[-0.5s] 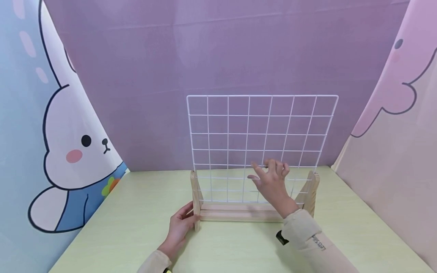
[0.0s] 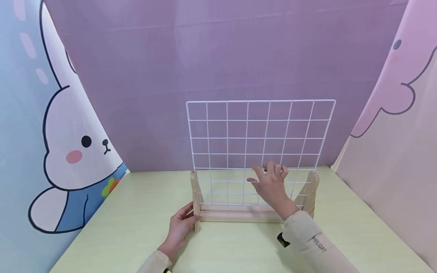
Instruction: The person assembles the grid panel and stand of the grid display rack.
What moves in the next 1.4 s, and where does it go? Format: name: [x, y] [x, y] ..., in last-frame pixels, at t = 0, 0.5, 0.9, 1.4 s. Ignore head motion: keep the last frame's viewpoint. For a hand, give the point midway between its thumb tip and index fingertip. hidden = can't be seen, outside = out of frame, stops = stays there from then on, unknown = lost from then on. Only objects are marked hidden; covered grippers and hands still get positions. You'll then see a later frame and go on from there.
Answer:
right hand: [249, 173] [249, 178] [249, 182] [250, 182]

